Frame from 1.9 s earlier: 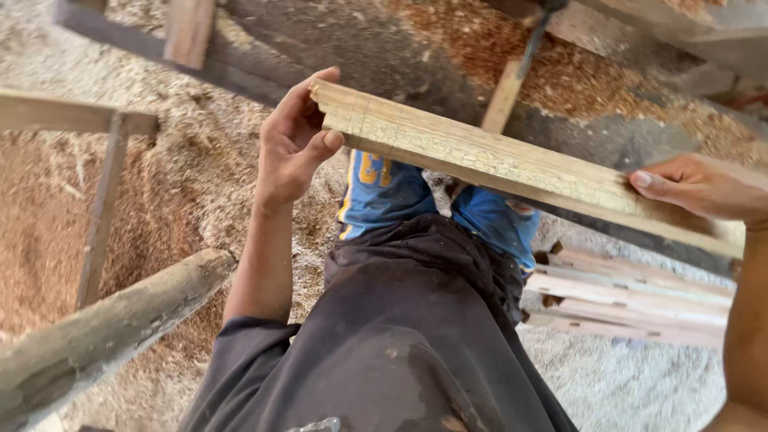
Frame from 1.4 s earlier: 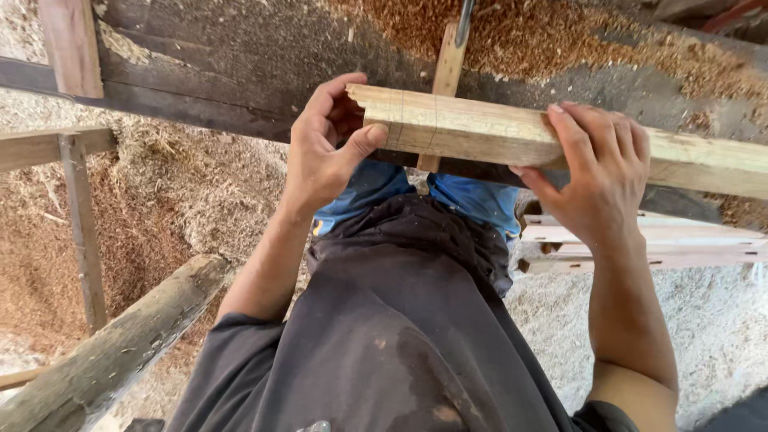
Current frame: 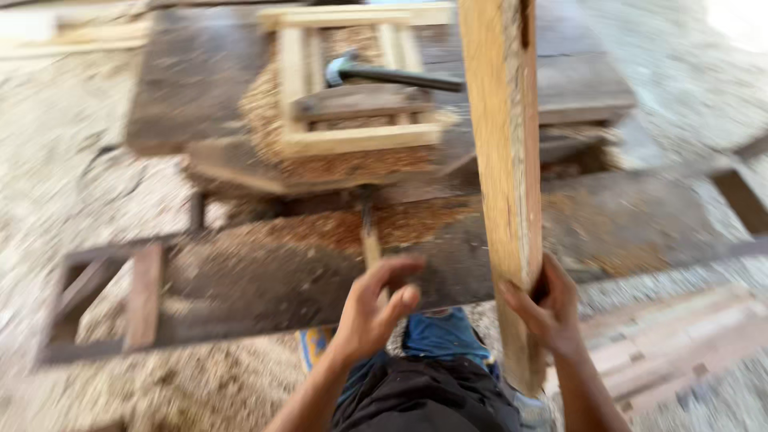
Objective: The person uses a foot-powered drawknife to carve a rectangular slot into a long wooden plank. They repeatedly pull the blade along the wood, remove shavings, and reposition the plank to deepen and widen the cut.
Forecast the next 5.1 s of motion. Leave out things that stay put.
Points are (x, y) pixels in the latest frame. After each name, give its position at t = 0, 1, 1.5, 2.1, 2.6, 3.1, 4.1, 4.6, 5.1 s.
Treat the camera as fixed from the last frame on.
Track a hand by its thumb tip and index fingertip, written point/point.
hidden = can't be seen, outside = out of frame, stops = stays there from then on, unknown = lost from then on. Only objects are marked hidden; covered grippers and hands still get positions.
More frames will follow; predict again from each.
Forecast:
long pale wooden plank with pencil marks: (506, 156) (205, 315) (218, 292) (234, 295) (213, 275) (222, 252) (230, 241) (225, 239) (223, 238)
left hand: (411, 293)/(414, 266) (225, 332)/(222, 329) (199, 322)/(210, 343) (363, 328)/(334, 297) (332, 309)/(305, 283) (326, 280)/(306, 273) (308, 266)/(306, 265) (312, 259)/(306, 259) (325, 259)/(307, 253)
right hand: (506, 285)/(514, 253) (476, 278)/(474, 260) (448, 253)/(439, 257) (439, 255)/(441, 255) (403, 306)/(411, 277) (422, 240)/(409, 253) (399, 226)/(404, 240) (407, 218)/(407, 232) (407, 212)/(406, 226)

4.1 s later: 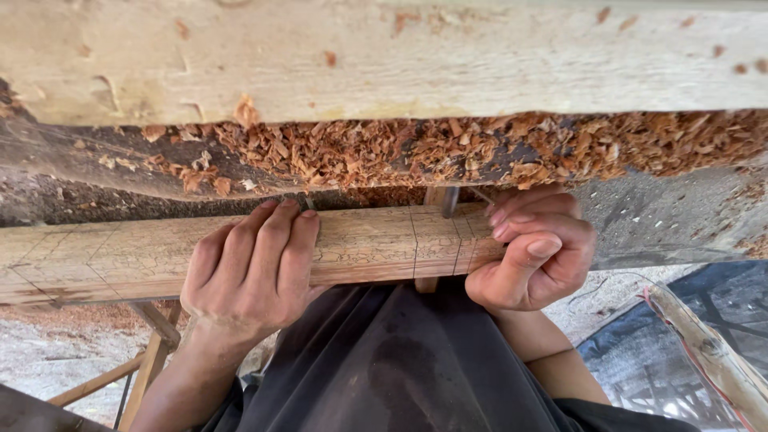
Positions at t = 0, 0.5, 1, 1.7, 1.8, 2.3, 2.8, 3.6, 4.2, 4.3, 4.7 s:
long pale wooden plank with pencil marks: (84, 262) (65, 266) (53, 258) (60, 265) (54, 260) (87, 241) (76, 243) (87, 258) (95, 241) (87, 241) (76, 238)
left hand: (303, 219)/(299, 209) (312, 215)/(298, 199) (344, 228)/(298, 185) (326, 229)/(300, 196) (319, 218)/(303, 193) (317, 208)/(307, 197) (319, 208)/(308, 191) (325, 214)/(316, 199) (325, 205)/(319, 196) (327, 206)/(313, 191) (359, 228)/(310, 187)
right hand: (542, 241)/(525, 225) (570, 226)/(540, 209) (578, 195)/(544, 187) (544, 211)/(521, 206) (551, 214)/(524, 210) (563, 230)/(534, 215) (579, 216)/(551, 199) (567, 210)/(542, 202) (578, 211)/(553, 198) (575, 201)/(554, 192) (584, 197)/(557, 194)

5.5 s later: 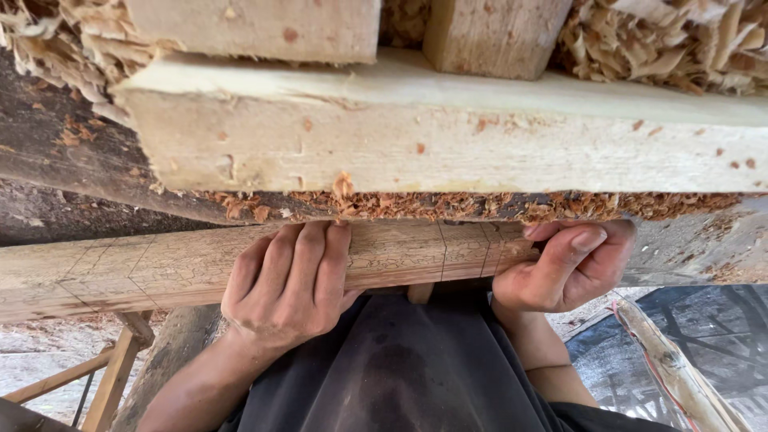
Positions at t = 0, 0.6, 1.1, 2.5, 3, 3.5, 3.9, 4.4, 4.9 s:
long pale wooden plank with pencil marks: (108, 274) (116, 271) (122, 274) (106, 262) (120, 275) (119, 269) (109, 263) (100, 258) (93, 260)
left hand: (375, 262)/(330, 217) (367, 252)/(330, 209) (345, 243)/(338, 222) (348, 235)/(329, 209) (379, 256)/(341, 214) (371, 242)/(339, 205) (353, 238)/(330, 204) (349, 244)/(312, 205) (344, 263)/(306, 215)
right hand: (598, 233)/(566, 239) (588, 215)/(560, 206) (585, 250)/(562, 230) (590, 228)/(571, 220) (601, 225)/(588, 219) (614, 206)/(596, 193) (583, 208)/(556, 195) (563, 215)/(541, 210) (545, 234)/(533, 223)

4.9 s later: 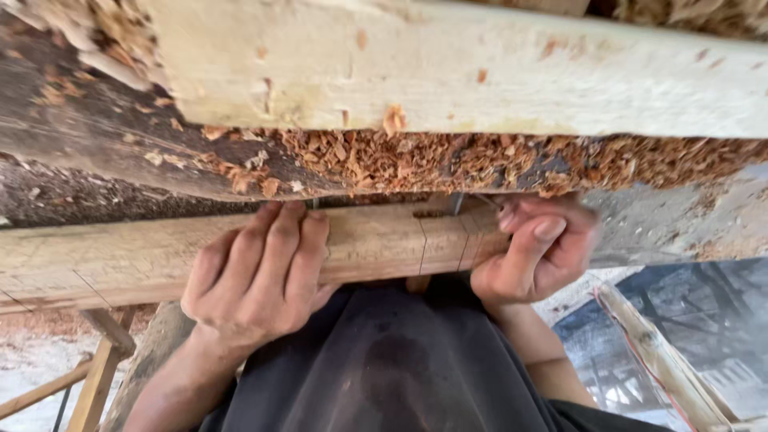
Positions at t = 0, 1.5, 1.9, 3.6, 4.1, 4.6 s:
long pale wooden plank with pencil marks: (72, 266) (54, 238) (138, 175) (117, 231) stops
left hand: (348, 258)/(306, 209) (377, 270)/(380, 259) (454, 301)/(434, 294) unknown
right hand: (550, 220)/(536, 210) (533, 269)/(517, 232) (565, 253)/(545, 219) unknown

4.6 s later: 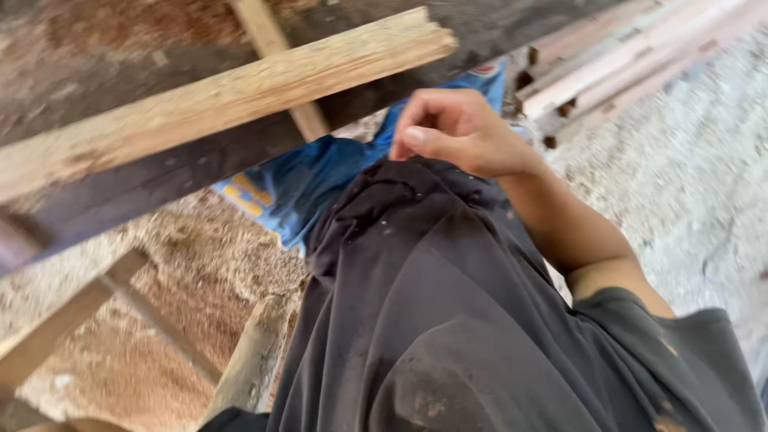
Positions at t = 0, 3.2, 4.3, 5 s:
left hand: (209, 317)/(151, 297) (149, 323)/(73, 285) (120, 213)/(39, 175) (187, 152)/(94, 103)
right hand: (408, 135)/(403, 141) (498, 352)/(467, 310) (467, 319)/(445, 299) (660, 160)/(597, 191)

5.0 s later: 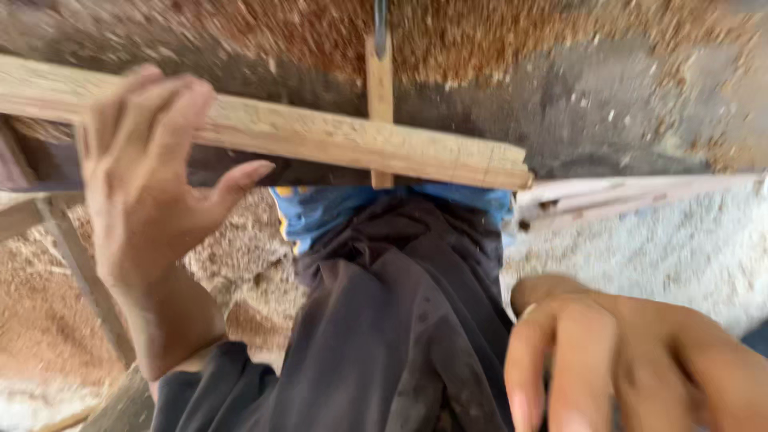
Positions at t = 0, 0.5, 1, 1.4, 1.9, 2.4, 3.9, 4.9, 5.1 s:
long pale wooden plank with pencil marks: (84, 96) (105, 103) (243, 141) (252, 159) (173, 150) (162, 132) (327, 73) (329, 53) (325, 91)
left hand: (263, 171)/(197, 96) (205, 166)/(162, 93) (176, 178)/(161, 141) (195, 181)/(173, 169) (261, 175)/(207, 171) (341, 160)/(335, 145) (307, 124)/(262, 96) (312, 92)/(251, 59) (310, 106)/(263, 85)
right hand: (733, 430)/outside (717, 329)/(718, 343) (448, 212)/(492, 157) (443, 210)/(489, 166) (452, 207)/(513, 161) (442, 198)/(474, 148) (445, 123)/(481, 83) (448, 77)/(481, 38) (448, 112)/(479, 70)

